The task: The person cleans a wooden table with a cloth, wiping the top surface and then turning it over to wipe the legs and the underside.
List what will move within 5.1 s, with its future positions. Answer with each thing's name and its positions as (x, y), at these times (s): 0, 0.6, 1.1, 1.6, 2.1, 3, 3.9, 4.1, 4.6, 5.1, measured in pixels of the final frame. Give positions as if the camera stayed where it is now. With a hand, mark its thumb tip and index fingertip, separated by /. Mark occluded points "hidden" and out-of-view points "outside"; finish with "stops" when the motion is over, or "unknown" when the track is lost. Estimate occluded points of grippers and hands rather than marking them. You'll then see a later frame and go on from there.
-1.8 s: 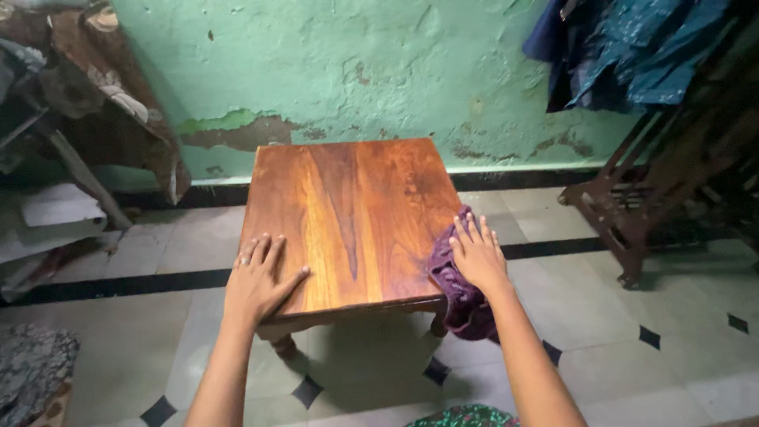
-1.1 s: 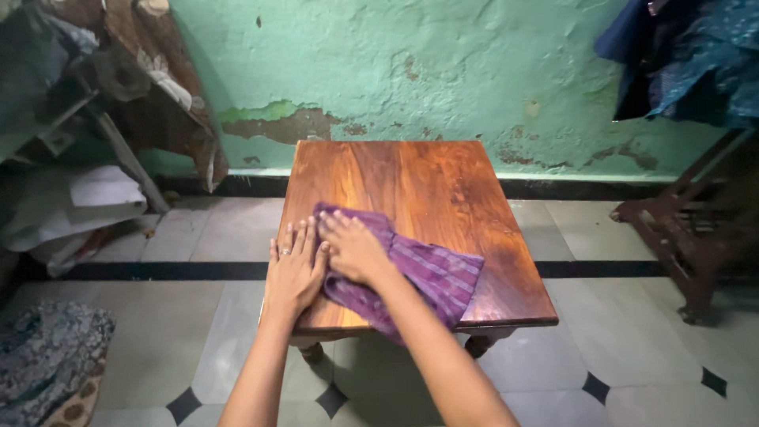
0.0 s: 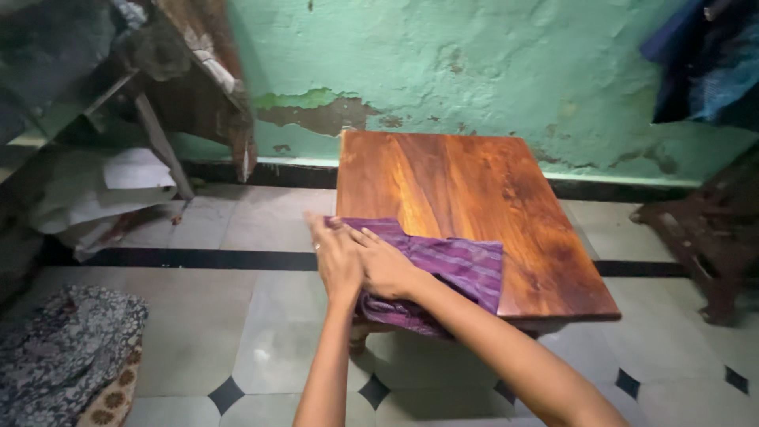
purple striped cloth: (421, 273) (390, 179) (400, 198) (404, 213) (422, 175) (430, 212) (510, 197) (507, 208) (502, 178) (512, 204)
left hand: (339, 221)/(314, 210) (353, 220)/(331, 211) (370, 219)/(340, 209) (384, 229)/(334, 205) (388, 238)/(347, 207) (389, 251)/(378, 215) (392, 253)/(381, 214) (391, 255)/(378, 216) (395, 250)/(385, 211) (393, 246)/(379, 209)
right hand: (351, 273)/(336, 238) (334, 157)/(332, 136) (337, 178)/(338, 155) (338, 190)/(335, 168) (375, 140)/(377, 126) (374, 197)/(370, 170) (509, 159)/(527, 152) (510, 171)/(528, 167) (500, 144)/(505, 134) (506, 167)/(515, 151)

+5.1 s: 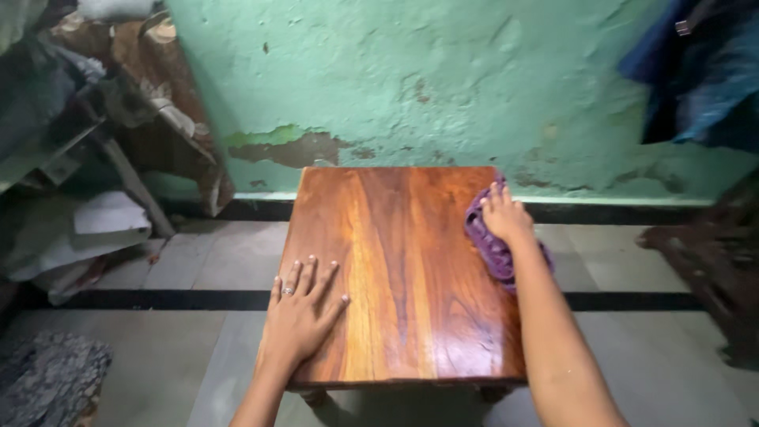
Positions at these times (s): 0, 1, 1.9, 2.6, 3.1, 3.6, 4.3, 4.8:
purple striped cloth: (496, 240) (530, 375) (314, 392) (351, 300) (351, 224) (356, 214) (343, 231) (363, 211)
left hand: (344, 301)/(331, 261) (298, 305)/(287, 279) (235, 321)/(267, 308) (296, 262)/(264, 243) (329, 272)/(284, 237) (323, 279)/(290, 248) (325, 279)/(291, 252) (327, 277)/(292, 245)
right hand: (485, 201)/(496, 183) (553, 354)/(551, 328) (270, 408)/(247, 385) (294, 268)/(284, 239) (303, 194)/(302, 184) (319, 169)/(333, 168) (291, 219)/(288, 216) (324, 175)/(330, 164)

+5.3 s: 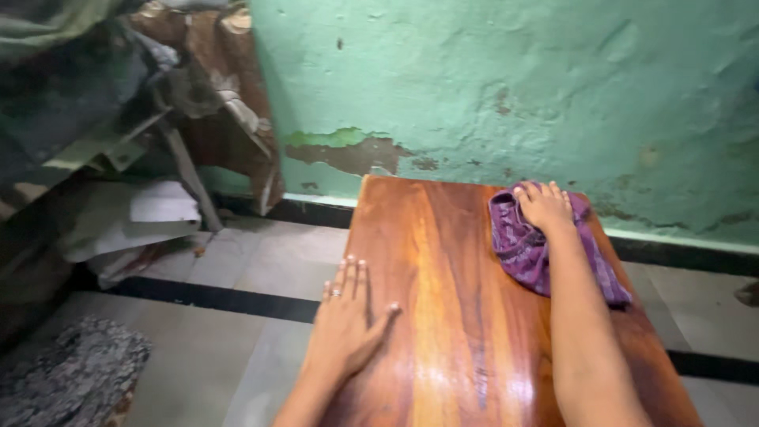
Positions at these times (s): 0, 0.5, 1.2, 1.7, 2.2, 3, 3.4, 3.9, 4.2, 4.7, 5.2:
purple striped cloth: (543, 246) (566, 259) (613, 402) (560, 411) (395, 400) (558, 316) (473, 269) (406, 252) (541, 250) (467, 303) (411, 269)
left hand: (394, 307)/(356, 263) (391, 304)/(373, 259) (371, 309)/(339, 281) (372, 322)/(355, 286) (354, 316)/(332, 277) (402, 331)/(375, 302) (396, 320)/(363, 270) (396, 324)/(358, 276) (395, 323)/(361, 279) (373, 308)/(348, 275) (376, 299)/(340, 272)
right hand: (518, 191)/(526, 181) (565, 205)/(591, 196) (611, 322)/(650, 307) (521, 368)/(556, 335) (345, 376)/(347, 335) (563, 266)/(597, 254) (452, 224)/(486, 199) (388, 216)/(391, 193) (532, 207)/(549, 189) (444, 250)/(471, 221) (381, 231)/(389, 204)

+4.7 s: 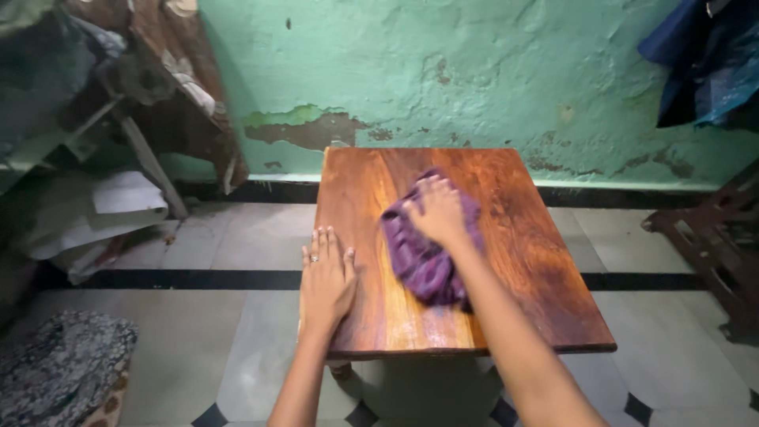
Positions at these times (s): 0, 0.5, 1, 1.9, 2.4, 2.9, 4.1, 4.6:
purple striped cloth: (429, 247) (380, 225) (369, 225) (562, 307) (447, 325) (423, 332) (527, 227) (530, 231)
left hand: (351, 251)/(327, 229) (353, 242)/(320, 226) (336, 238)/(311, 224) (361, 250)/(322, 221) (353, 249)/(323, 219) (315, 243)/(320, 222) (384, 271)/(349, 233) (383, 273)/(350, 232)
right hand: (406, 203)/(427, 178) (351, 194)/(355, 171) (339, 197)/(341, 175) (528, 260)/(543, 229) (390, 307)/(378, 270) (358, 319)/(344, 288) (497, 179)/(512, 162) (508, 187)/(517, 167)

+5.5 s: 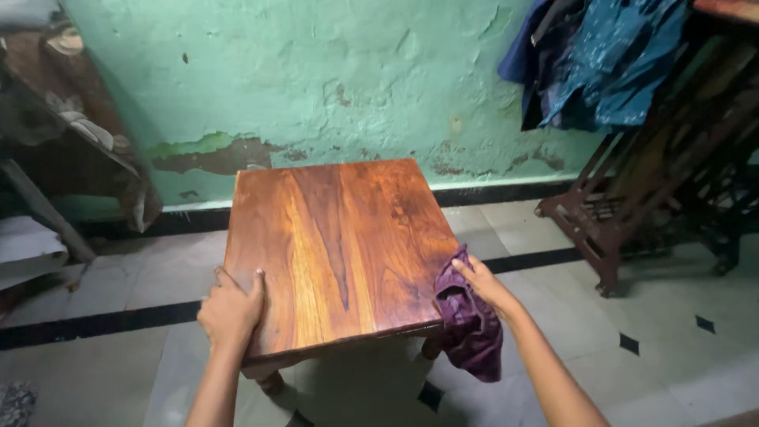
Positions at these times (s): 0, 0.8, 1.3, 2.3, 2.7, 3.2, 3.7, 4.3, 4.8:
purple striped cloth: (467, 314) (337, 285) (294, 283) (352, 313) (348, 315) (304, 314) (290, 250) (272, 191) (259, 225)
small wooden table: (339, 255) (249, 259) (192, 279) (236, 280) (239, 298) (249, 296) (242, 285) (234, 270) (256, 292)
left hand: (261, 276)/(215, 271) (155, 272)/(137, 263) (144, 217)/(133, 174) (181, 242)/(177, 200) (177, 241)/(162, 218) (189, 224)/(171, 211) (210, 248)/(184, 214) (208, 246)/(182, 196) (210, 213)/(195, 194)
right hand: (457, 264)/(452, 263) (326, 217)/(334, 214) (320, 218)/(313, 209) (326, 267)/(335, 280) (330, 269)/(330, 266) (213, 313)/(194, 289) (240, 209)/(217, 194) (241, 164)/(220, 144) (266, 227)/(222, 209)

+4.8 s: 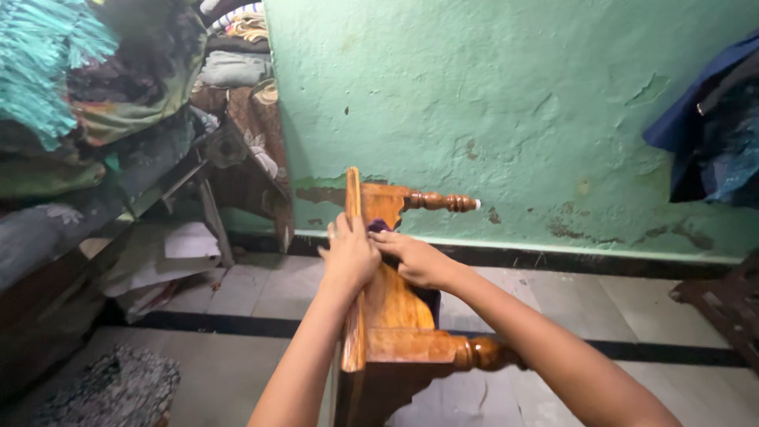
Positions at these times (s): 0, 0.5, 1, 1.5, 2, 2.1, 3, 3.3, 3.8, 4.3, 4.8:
purple striped cloth: (401, 259) (404, 223) (444, 240) (428, 225) (438, 244) (430, 241) (444, 222) (510, 234) (493, 374) (488, 394) (505, 391)
small wooden table: (395, 320) (388, 309) (389, 311) (382, 293) (382, 298) (380, 305) (376, 304) (378, 313) (375, 306) (377, 311) (376, 317)
left hand: (369, 242)/(358, 224) (370, 244)/(378, 228) (372, 254)/(384, 239) (371, 257)/(384, 235) (391, 259)/(390, 233) (389, 242)/(381, 225) (386, 221)/(376, 219) (391, 218)/(383, 221) (389, 283)/(375, 253) (398, 273)/(379, 248) (418, 283)/(406, 273)
right hand: (406, 262)/(373, 240) (394, 195)/(383, 183) (429, 208)/(424, 188) (429, 219)/(417, 183) (424, 215)/(420, 201) (420, 216)/(419, 198) (457, 216)/(439, 191) (527, 208)/(502, 195) (475, 397)/(447, 301) (449, 344)/(446, 320) (453, 373)/(418, 338)

